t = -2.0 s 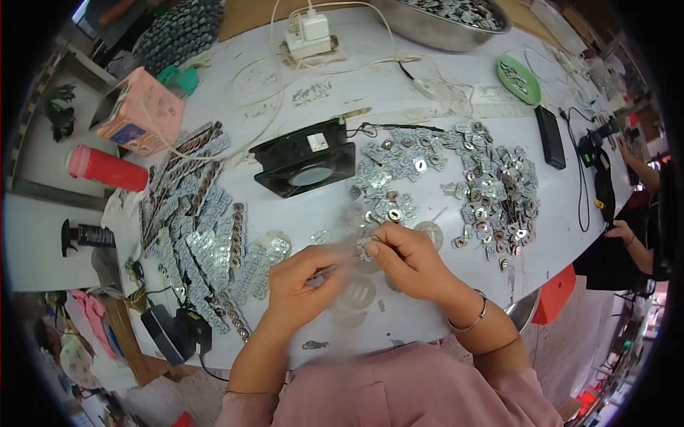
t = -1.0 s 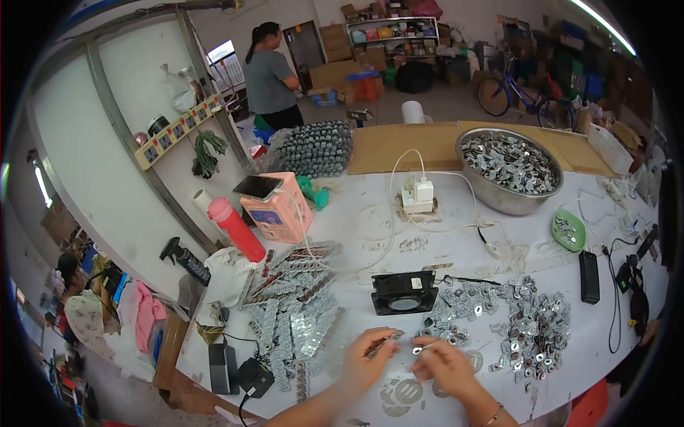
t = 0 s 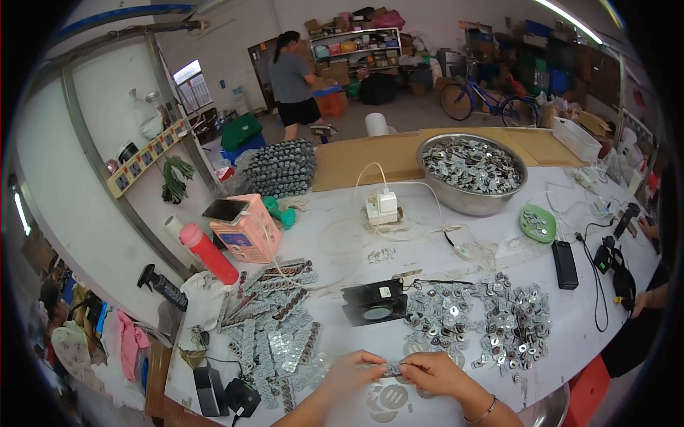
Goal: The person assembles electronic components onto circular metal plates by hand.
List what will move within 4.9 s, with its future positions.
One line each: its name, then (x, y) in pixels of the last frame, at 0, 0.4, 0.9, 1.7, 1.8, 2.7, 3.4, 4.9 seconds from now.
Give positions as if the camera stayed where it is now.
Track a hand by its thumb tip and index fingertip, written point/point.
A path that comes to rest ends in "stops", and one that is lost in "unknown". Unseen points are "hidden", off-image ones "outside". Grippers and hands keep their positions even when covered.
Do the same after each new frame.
left hand: (383, 369)/(383, 363) (382, 373)/(384, 369) (387, 367)/(389, 360) (387, 373)/(385, 367) (387, 376)/(385, 371) (391, 367)/(391, 360) (385, 363)/(387, 356) (389, 385)/(391, 376)
right hand: (404, 369)/(403, 371) (402, 370)/(400, 378) (408, 360)/(410, 368) (406, 371)/(405, 370) (403, 374)/(403, 374) (410, 366)/(410, 368) (408, 354)/(409, 362) (407, 371)/(405, 381)

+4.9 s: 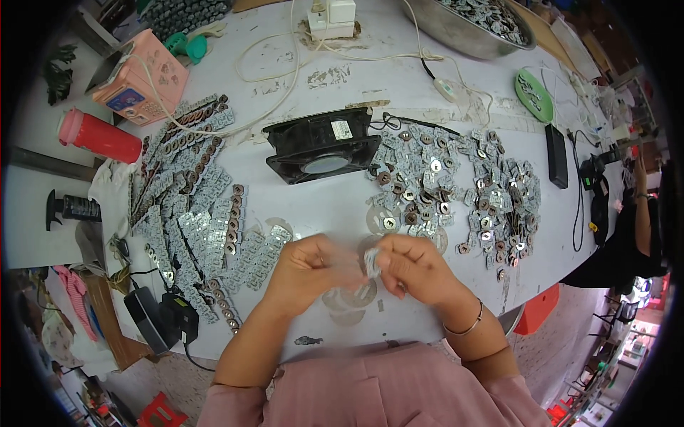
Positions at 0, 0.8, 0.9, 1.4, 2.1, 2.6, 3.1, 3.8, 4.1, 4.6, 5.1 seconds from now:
grey circuit board strip with metal discs: (361, 263) (365, 246) (365, 242) (360, 249) (355, 252) (355, 260) (358, 254) (362, 252) (358, 247) (366, 259) (368, 250)
left hand: (354, 280)/(355, 266) (354, 258)/(359, 247) (354, 255)/(357, 243) (346, 253)/(345, 240) (343, 257)/(337, 249) (345, 267)/(342, 258) (354, 263)/(353, 251) (355, 258)/(356, 246) (353, 256)/(356, 239) (353, 268)/(363, 245) (354, 267)/(352, 252)
right hand: (377, 259)/(374, 271) (379, 237)/(386, 252) (383, 234)/(388, 240) (376, 254)/(370, 252) (372, 256)/(367, 257) (369, 265)/(368, 271) (375, 248)/(376, 255) (380, 243)/(375, 254) (390, 233)/(391, 230) (375, 255)/(375, 270) (377, 243)/(374, 260)

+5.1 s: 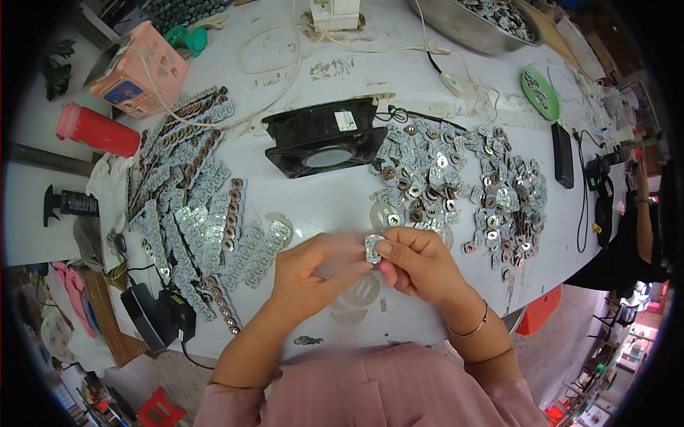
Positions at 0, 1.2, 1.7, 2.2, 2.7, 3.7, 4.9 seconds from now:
grey circuit board strip with metal discs: (267, 253) (339, 266) (334, 266) (350, 257) (351, 248) (356, 261) (353, 261)
left hand: (357, 266)/(356, 251) (345, 270)/(344, 257) (357, 275)/(357, 257) (356, 258)/(359, 247) (356, 259)/(356, 241) (360, 261)/(364, 251) (347, 260)/(352, 247)
right hand: (382, 242)/(379, 259) (379, 262)/(378, 256) (387, 249)/(388, 261) (386, 243)/(386, 254) (393, 243)/(392, 240) (385, 253)/(383, 258) (379, 253)/(383, 265)

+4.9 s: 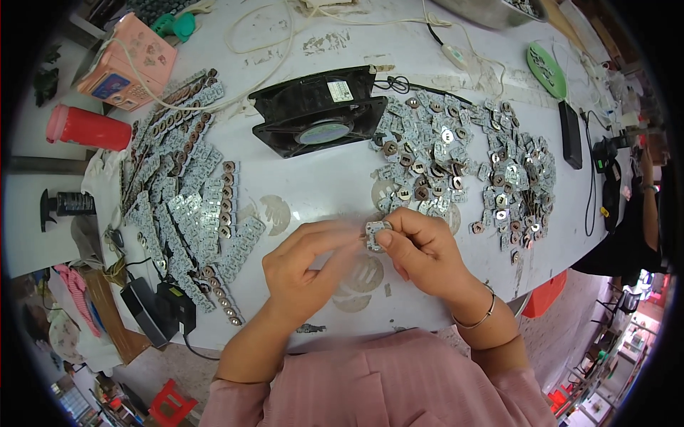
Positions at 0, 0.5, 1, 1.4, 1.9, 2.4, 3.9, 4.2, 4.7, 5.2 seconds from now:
grey circuit board strip with metal discs: (353, 246) (339, 249) (307, 208) (324, 222) (349, 250) (354, 223) hidden hidden hidden hidden
left hand: (346, 244)/(350, 231) (354, 241)/(360, 231) (325, 209)/(324, 193) (333, 226)/(330, 200) (346, 251)/(346, 237) (343, 228)/(343, 216) (344, 217)/(349, 206) (345, 222)/(350, 207) (356, 230)/(358, 219) (341, 228)/(339, 203)
right hand: (380, 237)/(385, 249) (391, 227)/(395, 239) (348, 276)/(344, 268) (379, 223)/(375, 227) (376, 250)/(372, 257) (376, 222)/(382, 228) (387, 201)/(391, 196) (367, 219)/(371, 209) (423, 192)/(418, 184) (375, 225)/(377, 214)

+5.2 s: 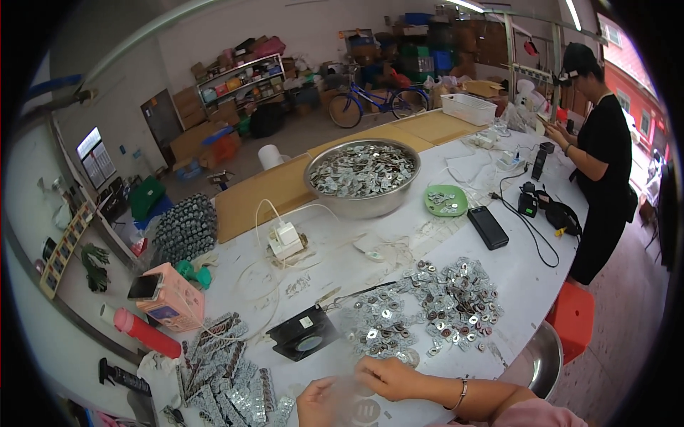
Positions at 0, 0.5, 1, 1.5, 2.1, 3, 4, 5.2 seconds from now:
grey circuit board strip with metal discs: (281, 409) (281, 409) (281, 409) (281, 409) (281, 409) (281, 409) (333, 406) (341, 391)
left hand: (342, 389)/(337, 377) (345, 399)/(343, 390) (349, 393)/(347, 386) (345, 391)/(341, 383) (350, 391)/(348, 379) (357, 395)/(347, 386) (342, 411)/(332, 399) (347, 394)/(345, 385)
right hand: (358, 379)/(359, 373) (361, 389)/(361, 383) (359, 381)/(358, 388) (362, 382)/(362, 385) (365, 382)/(365, 383) (360, 377)/(363, 384) (354, 393)/(350, 391) (362, 377)/(362, 381)

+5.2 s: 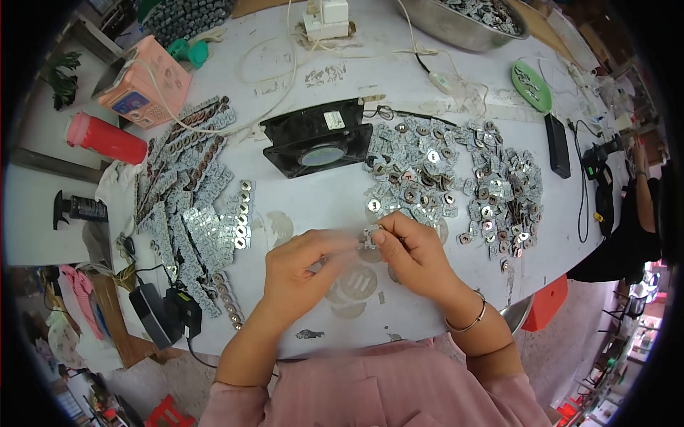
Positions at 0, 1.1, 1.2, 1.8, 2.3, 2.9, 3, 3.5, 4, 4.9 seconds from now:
right hand: (377, 236)/(373, 240) (390, 234)/(393, 229) (393, 231)/(395, 225) (390, 237)/(391, 234) (376, 246)/(371, 249) (379, 239)/(378, 247) (378, 239)/(378, 247) (385, 226)/(384, 224) (382, 240)/(379, 238) (374, 238)/(369, 243)

